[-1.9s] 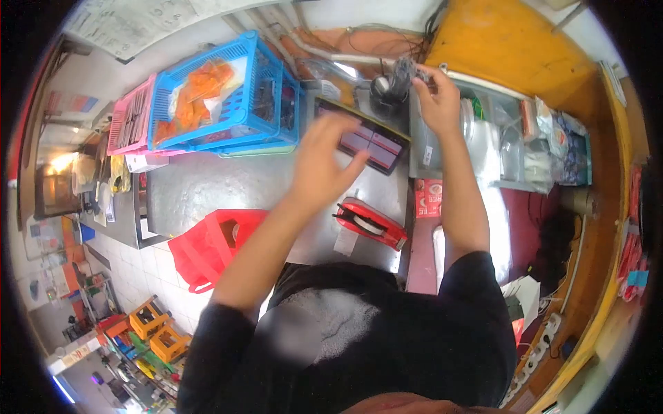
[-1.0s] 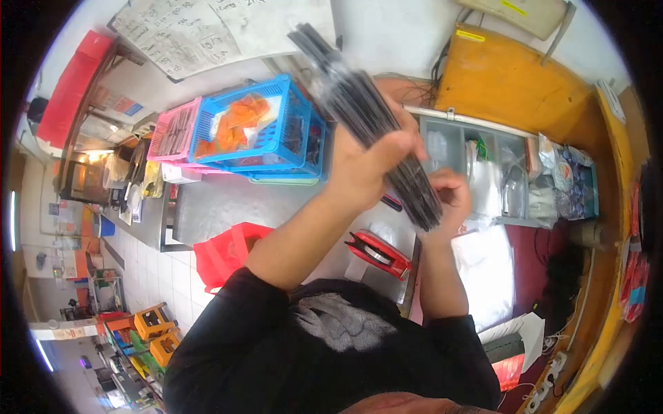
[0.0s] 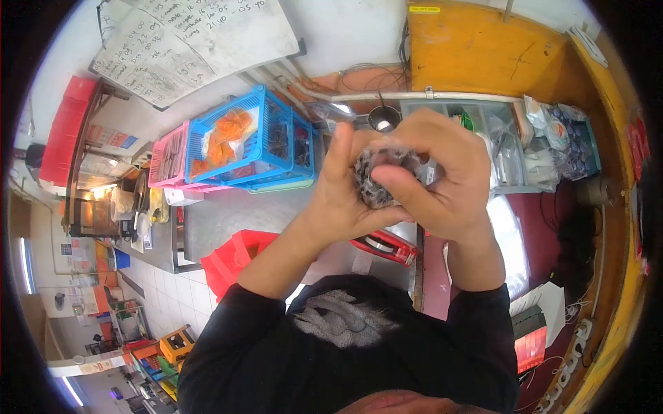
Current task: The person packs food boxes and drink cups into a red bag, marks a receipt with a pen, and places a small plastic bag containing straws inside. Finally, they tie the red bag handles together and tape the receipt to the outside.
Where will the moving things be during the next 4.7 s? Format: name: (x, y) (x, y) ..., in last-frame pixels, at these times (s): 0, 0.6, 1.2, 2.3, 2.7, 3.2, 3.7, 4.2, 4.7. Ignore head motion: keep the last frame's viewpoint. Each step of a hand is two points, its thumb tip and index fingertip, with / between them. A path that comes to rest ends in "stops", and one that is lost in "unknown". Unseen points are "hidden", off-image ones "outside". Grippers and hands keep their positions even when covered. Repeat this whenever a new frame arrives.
bundle of wrapped black straws: (385, 174) (380, 175) (385, 90) (385, 100) stops
few wrapped black straws: hidden (454, 136) (543, 235) (526, 200) (519, 196) (436, 204) (351, 215) (290, 210) (342, 222)
small clear plastic bag: hidden hidden hidden (483, 160) (480, 156) (401, 145) (315, 196) (282, 224) (342, 207)
left hand: (406, 199)/(337, 120) (401, 173)/(399, 151) (400, 80)/(376, 64) (392, 131)/(363, 97) (374, 205)/(361, 176) (403, 216)/(402, 192) (314, 208)/(314, 195) (286, 242)/(280, 221) (229, 291)/(226, 272)
right hand: (380, 173)/(383, 142) (479, 112)/(462, 92) (585, 255)/(582, 244) (497, 164)/(499, 163) (498, 157)/(501, 154) (415, 182)/(428, 167) (360, 190)/(353, 164) (307, 219)/(325, 177) (345, 206)/(340, 193)

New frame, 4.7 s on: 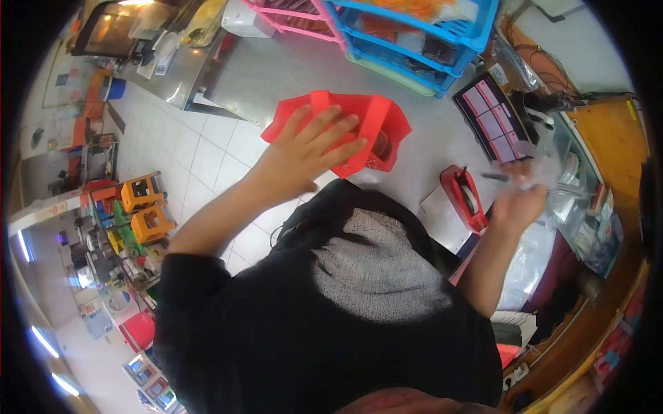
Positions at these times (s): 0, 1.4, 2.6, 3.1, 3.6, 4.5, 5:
few wrapped black straws: (521, 181) (337, 94) hidden hidden hidden hidden hidden
small clear plastic bag: (534, 171) (335, 111) hidden hidden hidden hidden hidden
left hand: (328, 171)/(356, 144) (311, 73)/(308, 76) (320, 91)/(317, 98) (311, 88)/(312, 94) (339, 63)/(341, 58) (293, 107)/(301, 92) (281, 118)/(325, 58)
right hand: (540, 175)/(539, 159) (353, 108)/(351, 98) (330, 118)/(332, 106) (335, 115)/(335, 102) (346, 166)/(332, 141) (372, 127)/(393, 74) (337, 109)/(334, 101)

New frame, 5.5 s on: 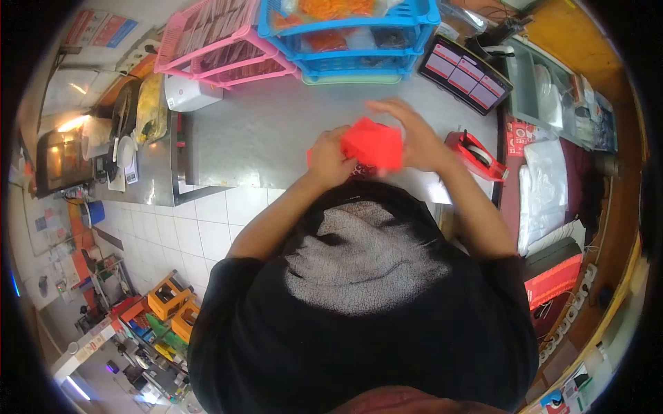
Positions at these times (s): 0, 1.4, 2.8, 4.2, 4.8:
red fabric tote bag: (365, 148) (284, 160) (281, 106) (458, 174) (460, 163)
left hand: (361, 159)/(363, 133) (288, 135)/(324, 134) (275, 120)/(298, 73) (448, 170)/(439, 155) (460, 165)/(443, 147)
right hand: (377, 170)/(368, 108) (191, 187)/(223, 156) unknown

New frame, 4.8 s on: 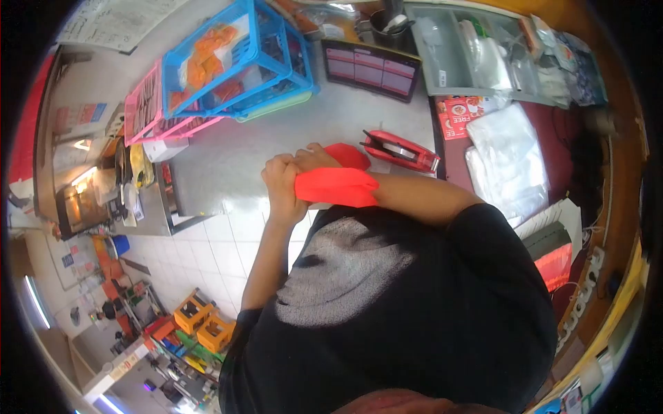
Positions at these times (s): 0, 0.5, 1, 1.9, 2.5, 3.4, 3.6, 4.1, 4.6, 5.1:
red fabric tote bag: (338, 174) (330, 165) (331, 167) (320, 167) (326, 172) (313, 195) (313, 196) (315, 198) (309, 192) (315, 192)
white zip tie: hidden hidden hidden hidden (460, 47) (293, 169) (298, 167) (303, 168) (292, 161) hidden
left hand: (316, 181)/(300, 167) (306, 174)/(296, 163) (304, 183)/(294, 168) (290, 174)/(290, 165) (293, 180)/(287, 171) (281, 196)/(280, 183) (293, 198)/(289, 182) (295, 198)/(294, 182) (291, 193)/(290, 183) (287, 197)/(294, 185)
right hand: (303, 194)/(295, 181) (283, 185)/(283, 181) (279, 222)/(274, 212) (434, 53)/(437, 54) (452, 55)/(450, 54) (291, 178)/(289, 174) (294, 179)/(293, 178) (303, 177)/(300, 175) (290, 167)/(288, 166) (283, 187)/(281, 183)

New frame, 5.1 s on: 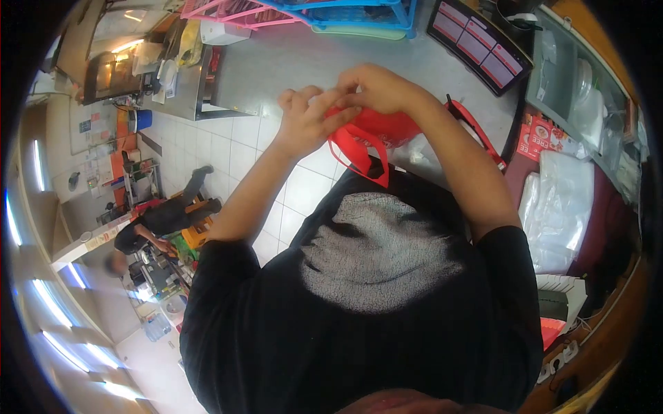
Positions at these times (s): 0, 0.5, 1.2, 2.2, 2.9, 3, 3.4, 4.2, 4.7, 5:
red fabric tote bag: (375, 128) (377, 132) (384, 128) (385, 106) (378, 100) (379, 101) (384, 103) stops
left hand: (340, 120)/(356, 110) (343, 122)/(363, 113) (344, 109)/(341, 105) (342, 107)/(337, 100) (346, 132)/(346, 112) (345, 136)/(348, 113) (342, 140)/(347, 116) (347, 123)/(345, 114) (338, 127)/(341, 116) (347, 129)/(349, 116)
right hand: (342, 106)/(341, 102) (345, 108)/(343, 108) (351, 109)/(349, 109) (337, 136)/(331, 128) (351, 125)/(354, 102) (351, 128)/(353, 105) (357, 128)/(355, 108) (352, 125)/(359, 117) stops

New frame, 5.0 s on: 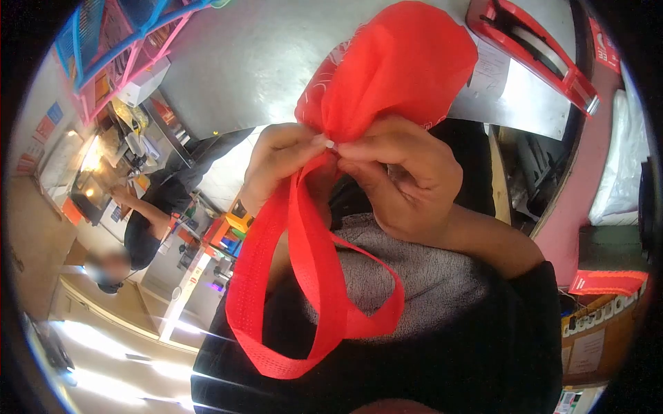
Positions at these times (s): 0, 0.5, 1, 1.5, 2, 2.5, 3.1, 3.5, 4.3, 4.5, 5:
red fabric tote bag: (388, 76) (391, 65) (385, 53) (348, 100) (341, 114) (319, 122) (320, 136) (307, 135) (286, 112) (293, 89) (272, 96)
white zip tie: (330, 145) (342, 158) (331, 166) (331, 150) (330, 135) (269, 186) hidden hidden hidden hidden hidden
left hand: (337, 157)/(324, 144) (334, 169)/(324, 153) (318, 153)/(317, 155) (249, 172)/(300, 162) (225, 213)/(269, 207) (227, 143)/(240, 156) (228, 183)/(260, 194) (184, 207)/(231, 198) (161, 197)/(220, 154) (182, 135)/(229, 94) (514, 97)/(464, 5)
right hand: (347, 163)/(341, 144) (359, 164)/(355, 150) (345, 167)/(338, 146) (338, 154)/(322, 122) (353, 134)/(370, 113) (329, 186)/(306, 170) (341, 147)/(336, 113) (314, 140)/(324, 119) (595, 100)/(608, 98) (579, 108)/(606, 80) (562, 98)/(576, 72)

